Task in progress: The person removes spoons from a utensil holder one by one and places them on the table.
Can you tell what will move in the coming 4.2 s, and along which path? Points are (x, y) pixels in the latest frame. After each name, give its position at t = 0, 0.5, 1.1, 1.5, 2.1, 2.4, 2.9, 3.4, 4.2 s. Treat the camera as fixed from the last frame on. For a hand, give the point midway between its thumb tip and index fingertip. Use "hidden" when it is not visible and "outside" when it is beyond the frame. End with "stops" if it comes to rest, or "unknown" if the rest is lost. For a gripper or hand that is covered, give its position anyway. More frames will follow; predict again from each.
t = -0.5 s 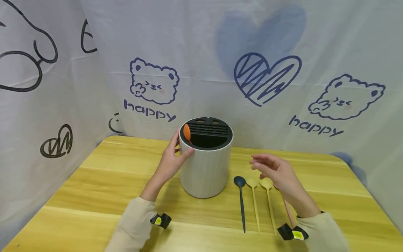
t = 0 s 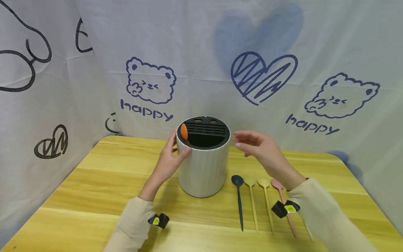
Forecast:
orange plastic spoon: (184, 133) (184, 133) (184, 133) (184, 133) (184, 133) (187, 134) (193, 129) (200, 124) (208, 113)
right hand: (232, 139) (215, 129) (194, 130) (188, 131) (185, 135) (188, 133) (194, 124) (203, 111) (211, 94)

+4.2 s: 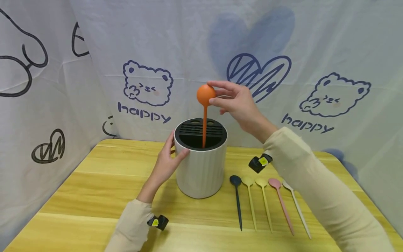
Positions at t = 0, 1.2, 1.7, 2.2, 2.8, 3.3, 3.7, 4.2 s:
orange plastic spoon: (205, 113) (217, 106) (218, 133) (229, 166) (235, 187) (252, 185) (265, 185) (284, 190)
right hand: (208, 94) (220, 87) (219, 112) (228, 140) (234, 160) (249, 159) (259, 159) (275, 166)

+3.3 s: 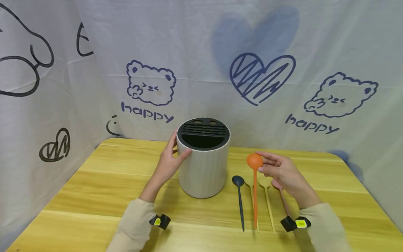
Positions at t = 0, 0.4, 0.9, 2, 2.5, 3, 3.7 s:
orange plastic spoon: (255, 185) (268, 186) (287, 191) (313, 202) hidden hidden (313, 207)
right hand: (252, 159) (262, 160) (278, 167) (300, 178) unknown

